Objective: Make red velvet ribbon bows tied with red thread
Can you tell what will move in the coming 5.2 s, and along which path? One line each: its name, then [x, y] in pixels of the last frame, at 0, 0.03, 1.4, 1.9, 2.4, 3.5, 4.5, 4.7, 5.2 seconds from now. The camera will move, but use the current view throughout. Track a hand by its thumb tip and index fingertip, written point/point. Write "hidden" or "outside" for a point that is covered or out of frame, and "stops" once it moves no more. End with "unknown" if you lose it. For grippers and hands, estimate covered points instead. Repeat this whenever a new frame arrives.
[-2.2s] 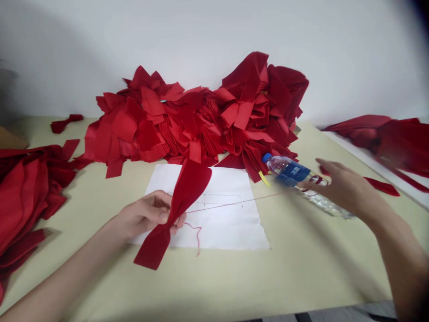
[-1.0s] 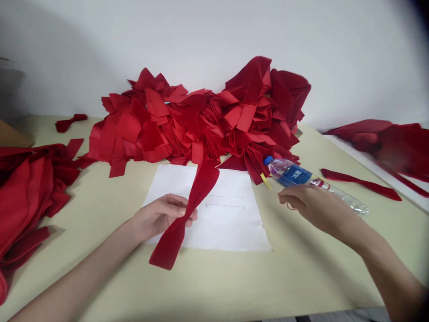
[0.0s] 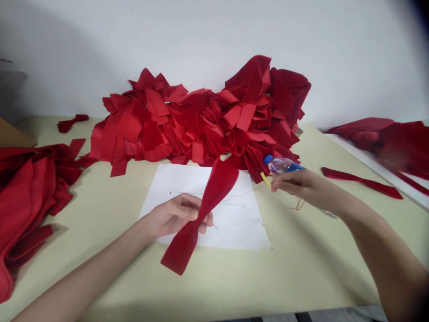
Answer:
red velvet bow: [199, 221] [195, 220] [195, 204] [202, 208] [202, 209] [208, 258] [195, 210] [194, 207] [188, 202]
red thread: [241, 196] [241, 195] [244, 213] [279, 214] [279, 215] [284, 204] [227, 192] [228, 195] [225, 206]
left hand: [199, 216]/[206, 218] [196, 216]/[203, 217] [196, 201]/[202, 199] [203, 204]/[204, 206] [204, 207]/[203, 212] [212, 256]/[218, 263] [199, 204]/[200, 212] [196, 203]/[199, 211] [192, 201]/[194, 203]

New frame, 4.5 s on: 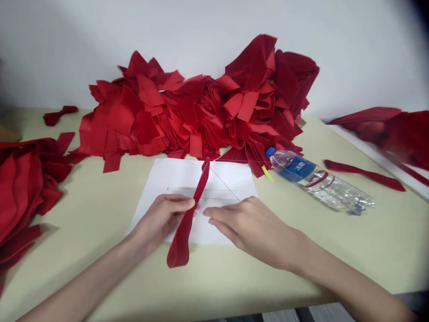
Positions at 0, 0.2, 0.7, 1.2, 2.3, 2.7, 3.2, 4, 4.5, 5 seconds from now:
red velvet bow: [193, 207] [192, 205] [186, 199] [193, 205] [192, 201] [196, 215] [202, 212] [199, 211] [201, 216] [220, 267]
red thread: [228, 188] [228, 191] [225, 201] [245, 181] [273, 192] [285, 195] [288, 192] [285, 190] [282, 193] [275, 192]
left hand: [197, 202]/[199, 209] [194, 200]/[197, 208] [190, 198]/[192, 200] [195, 200]/[202, 207] [196, 196]/[201, 202] [197, 214]/[202, 217] [206, 215]/[209, 222] [204, 210]/[207, 217] [202, 215]/[205, 219] [220, 265]/[222, 270]
right hand: [215, 219]/[208, 223] [214, 220]/[203, 218] [254, 195]/[246, 189] [210, 206]/[207, 212] [227, 220]/[219, 224] [231, 212]/[223, 220] [230, 220]/[233, 236] [231, 224]/[234, 239] [231, 222]/[225, 234] [218, 230]/[214, 242]

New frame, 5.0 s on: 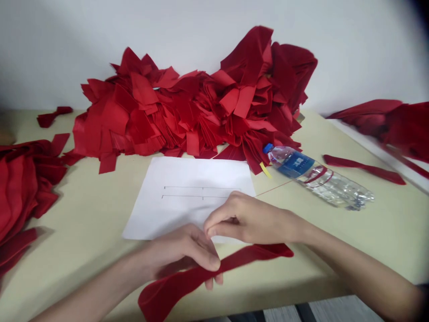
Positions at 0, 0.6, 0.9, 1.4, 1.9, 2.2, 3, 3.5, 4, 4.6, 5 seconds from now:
red velvet bow: [216, 267] [201, 222] [202, 219] [206, 222] [202, 213] [203, 215] [207, 222] [203, 223] [200, 206] [200, 206] [214, 233]
red thread: [271, 190] [280, 191] [233, 210] [275, 185] [270, 188] [270, 188] [276, 188] [272, 194] [227, 206] [274, 220] [275, 203]
left hand: [216, 265]/[218, 269] [203, 216]/[211, 219] [203, 216]/[211, 213] [207, 218]/[213, 214] [202, 208]/[210, 212] [202, 208]/[209, 211] [209, 220]/[215, 226] [203, 220]/[209, 221] [199, 205]/[205, 208] [203, 201]/[206, 212] [220, 230]/[216, 241]
right hand: [214, 229]/[211, 242] [229, 219]/[223, 230] [284, 207]/[272, 228] [237, 213]/[219, 184] [221, 216]/[223, 228] [227, 216]/[228, 229] [246, 222]/[241, 242] [243, 216]/[217, 212] [262, 189]/[267, 201] [230, 222]/[215, 225] [233, 247]/[239, 270]

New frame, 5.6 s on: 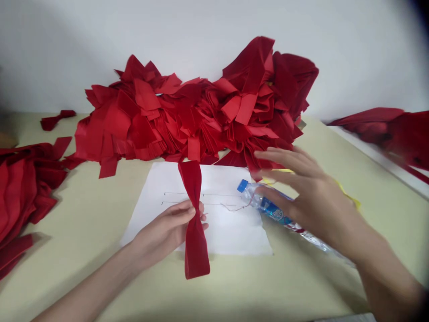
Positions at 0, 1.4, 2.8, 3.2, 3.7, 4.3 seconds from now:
red velvet bow: [196, 210] [208, 276] [194, 215] [202, 226] [213, 204] [214, 196]
left hand: [198, 208]/[203, 210] [216, 272]/[214, 267] [197, 210]/[200, 225] [205, 224]/[204, 240] [181, 210]/[185, 214] [174, 204]/[182, 201]
right hand: [263, 186]/[257, 177] [212, 257]/[213, 261] [307, 121]/[304, 123] [222, 225]/[203, 195] [244, 196]/[242, 192] [257, 186]/[257, 179]

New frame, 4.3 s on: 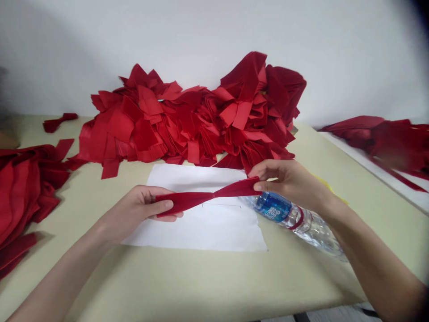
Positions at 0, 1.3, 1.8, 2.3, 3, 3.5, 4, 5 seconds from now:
red velvet bow: [213, 195] [373, 168] [379, 175] [392, 189] stops
plastic water bottle with blue label: [294, 217] [294, 217] [294, 217] [285, 216] [298, 204] [303, 194] [328, 247] [328, 247]
red velvet ribbon strip: hidden hidden hidden hidden hidden hidden [26, 212] [208, 231]
left hand: [175, 202]/[183, 200] [183, 199]/[189, 198] [123, 175]/[129, 171] unknown
right hand: [252, 185]/[252, 179] [372, 159]/[375, 164] unknown

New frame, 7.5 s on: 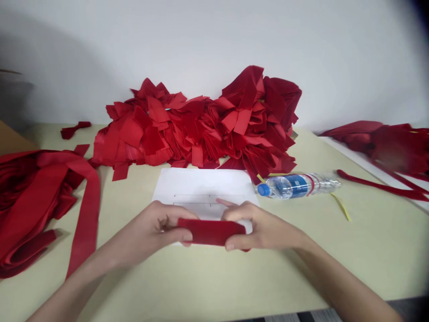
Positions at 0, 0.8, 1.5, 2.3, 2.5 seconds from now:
red velvet ribbon strip: [212, 233] [211, 194] [211, 193] [203, 202] [202, 206]
left hand: [191, 232]/[200, 224] [174, 204]/[178, 190] [175, 204]/[177, 189] [175, 203]/[179, 196] [184, 210]/[189, 203]
right hand: [227, 249]/[227, 241] [255, 185]/[258, 186] [256, 180]/[267, 186] [249, 182]/[251, 181] [222, 209]/[222, 197]

